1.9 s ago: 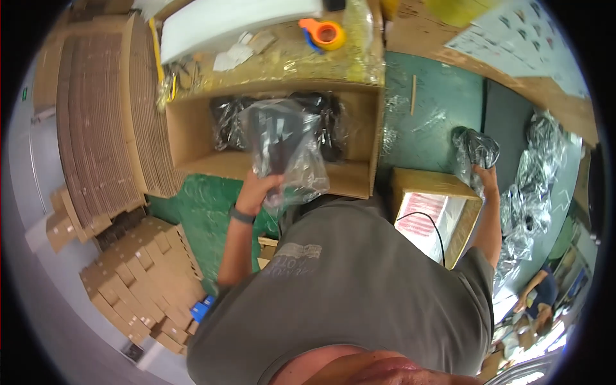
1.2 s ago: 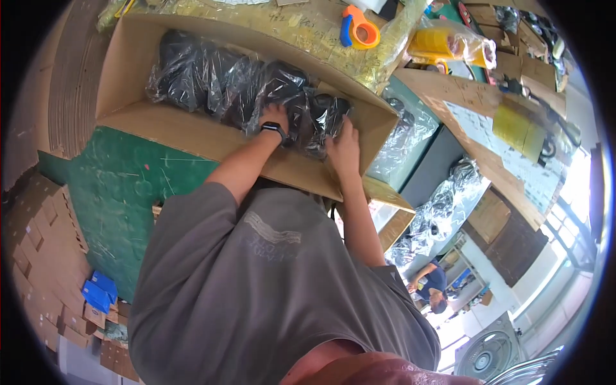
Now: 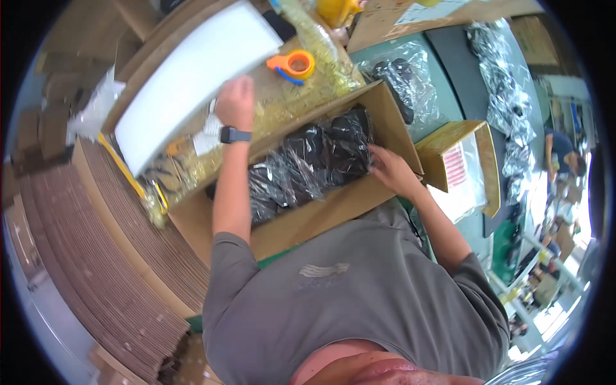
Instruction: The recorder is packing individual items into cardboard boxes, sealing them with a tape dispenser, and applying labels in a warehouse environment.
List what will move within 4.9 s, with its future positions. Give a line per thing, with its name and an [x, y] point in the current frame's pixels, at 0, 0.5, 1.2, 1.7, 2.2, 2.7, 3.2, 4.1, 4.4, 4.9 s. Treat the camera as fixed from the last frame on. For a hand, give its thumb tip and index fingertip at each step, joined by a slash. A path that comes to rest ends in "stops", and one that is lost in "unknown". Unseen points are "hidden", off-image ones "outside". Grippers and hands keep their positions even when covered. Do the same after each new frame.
bagged black bicycle saddle: [398, 85] [398, 85] [398, 85] [398, 85] [383, 75] [369, 64] [385, 69] [475, 204] [413, 255] [268, 221]
bagged black bicycle saddle: hidden [513, 183] [513, 183] [513, 183] [513, 183] [512, 183] [485, 191] [444, 226] [454, 240] [398, 209]
white foam sheet: [193, 82] [184, 82] [293, 179] [291, 183] stops
left hand: [254, 84]/[247, 78] [197, 76]/[196, 74] [335, 169]/[326, 159] [447, 170]/[444, 151] [393, 75]/[380, 85] [379, 84]/[367, 83] [391, 86]/[385, 89] [460, 226]/[469, 208] [415, 258]/[428, 251] [235, 221]/[235, 213]
right hand: [373, 169]/[372, 147] [396, 215]/[399, 198] [411, 222]/[417, 205] [445, 250]/[452, 242] [455, 237]/[459, 234] [512, 184]/[518, 191] [485, 194]/[492, 201] [450, 237]/[452, 235] [469, 238]/[465, 240] [403, 219]/[408, 213]

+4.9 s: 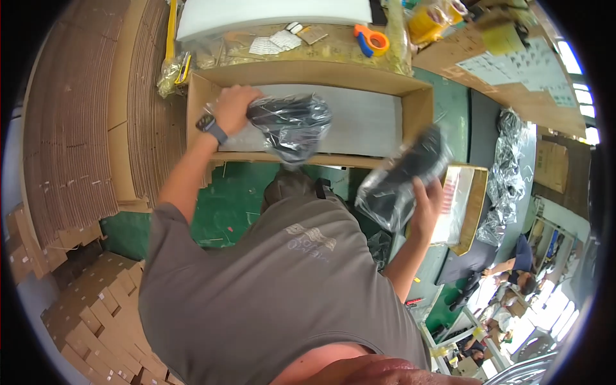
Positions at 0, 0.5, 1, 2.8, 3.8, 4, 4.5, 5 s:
bagged black bicycle saddle: [289, 123] [232, 124] [235, 114] stops
bagged black bicycle saddle: [404, 178] [270, 113] [262, 104] [259, 114] stops
bagged black bicycle saddle: [490, 227] [490, 227] [490, 227] [452, 191] [279, 126] [280, 129] [290, 116] [290, 116]
bagged black bicycle saddle: hidden hidden hidden [485, 202] [401, 139] [328, 124] [308, 112] [323, 119]
bagged black bicycle saddle: [498, 188] [498, 188] [498, 188] [498, 188] hidden hidden hidden [481, 205]
left hand: [257, 109]/[264, 100] [232, 105]/[236, 93] [300, 117]/[302, 92] [453, 214]/[448, 201] [288, 115]/[294, 118] [285, 116]/[293, 107] [322, 144]/[320, 116] [460, 186]/[469, 169]
right hand: [414, 178]/[418, 177] [258, 120]/[269, 115] [382, 155]/[382, 140] [486, 207]/[486, 221] [410, 167]/[408, 151] [337, 138]/[340, 130] [381, 156]/[377, 136] [466, 206]/[473, 217]

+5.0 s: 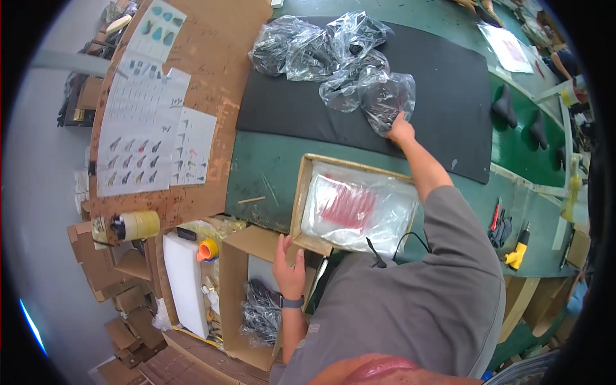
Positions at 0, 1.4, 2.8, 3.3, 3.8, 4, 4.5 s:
bagged black bicycle saddle: [387, 100] [246, 289] [276, 278] stops
bagged black bicycle saddle: [356, 38] [367, 96] hidden hidden [255, 268] [264, 264] [262, 265]
bagged black bicycle saddle: [310, 53] [310, 53] [362, 43] [361, 45] [313, 88] [228, 171] [285, 252]
left hand: [301, 251]/[282, 235] [255, 311]/[246, 307] [296, 255]/[283, 252] [296, 260]/[282, 263] [281, 262]/[273, 261] [296, 267]/[281, 257] [284, 269]/[277, 260]
right hand: [385, 133]/[404, 112] [375, 130]/[377, 127] [354, 46]/[365, 43] [367, 55]/[383, 49] [333, 96]/[333, 104] [274, 177]/[273, 170] [279, 227]/[278, 223]

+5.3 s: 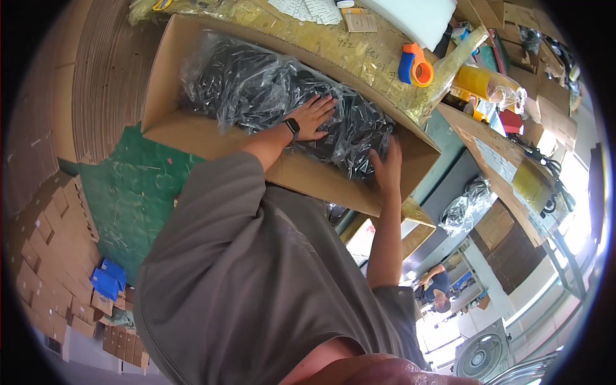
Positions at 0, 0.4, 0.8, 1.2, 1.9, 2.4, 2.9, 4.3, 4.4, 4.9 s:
long cardboard box: [284, 114] [284, 114] [284, 110] [302, 115] [293, 106] [292, 103] [295, 105] [304, 107] stops
orange and blue tape dispenser: [416, 67] [416, 67] [416, 67] [416, 67] [416, 67] [417, 68] [381, 122] [330, 110] [330, 111] [323, 112]
left hand: [329, 133]/[337, 109] [280, 97]/[277, 70] [169, 53]/[141, 55] [204, 157]/[214, 110] [232, 92]/[197, 69] [275, 104]/[278, 75] [279, 103]/[314, 58] [282, 102]/[310, 60] [296, 92]/[314, 55] [339, 117]/[344, 102]
right hand: [374, 153]/[394, 137] [441, 202]/[454, 212] [361, 129]/[391, 137] [348, 208]/[357, 177] [352, 126]/[363, 109] [404, 74]/[410, 69] [392, 124]/[398, 118] [341, 124]/[337, 107] [341, 122]/[336, 106] [334, 118]/[330, 104]

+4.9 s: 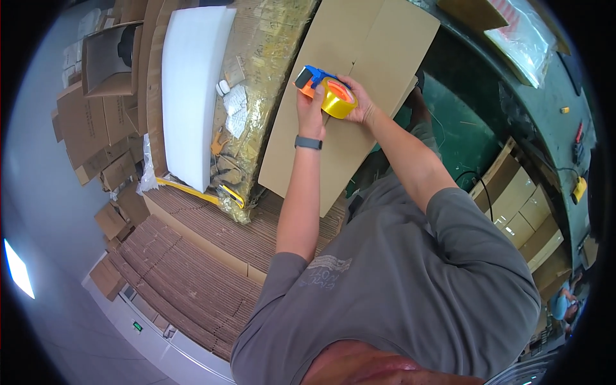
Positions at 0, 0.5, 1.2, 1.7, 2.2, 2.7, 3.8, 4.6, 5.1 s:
long cardboard box: [346, 101] [346, 101] [346, 101] [348, 95] [367, 118] [374, 100] [365, 89] [365, 89] [368, 104]
orange and blue tape dispenser: [327, 92] [324, 91] [322, 93] [327, 90] [294, 86] [325, 107] [387, 183] [296, 203] [300, 191]
left hand: [320, 84]/[312, 74] [299, 80]/[300, 88] [263, 76]/[287, 75] [321, 132]/[281, 104] [356, 158]/[315, 133] [358, 148]/[322, 132] [324, 175]/[326, 175] [272, 213]/[270, 208] [275, 183]/[280, 190]
right hand: [340, 75]/[322, 83] [338, 77]/[319, 85] [335, 77]/[318, 88] [339, 75]/[324, 86] [278, 70]/[283, 70] [300, 110]/[311, 94] [376, 180]/[376, 161] [307, 204]/[294, 200] [315, 191]/[304, 185]

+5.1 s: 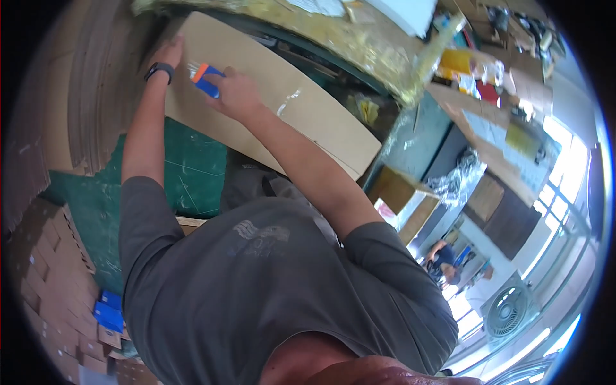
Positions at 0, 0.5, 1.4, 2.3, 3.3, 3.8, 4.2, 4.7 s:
long cardboard box: [269, 104] [264, 107] [251, 114] [261, 107] stops
orange and blue tape dispenser: [208, 81] [356, 176] [389, 141] [396, 61] stops
small white label: hidden hidden outside outside [382, 227] [413, 232] [411, 229] [323, 182]
right hand: [214, 100]/[215, 82] [355, 186]/[355, 173] [382, 146]/[392, 138] [317, 189]/[327, 177] [372, 215]/[368, 214] [389, 230]/[388, 233] [393, 234]/[392, 232] [360, 113]/[373, 109]

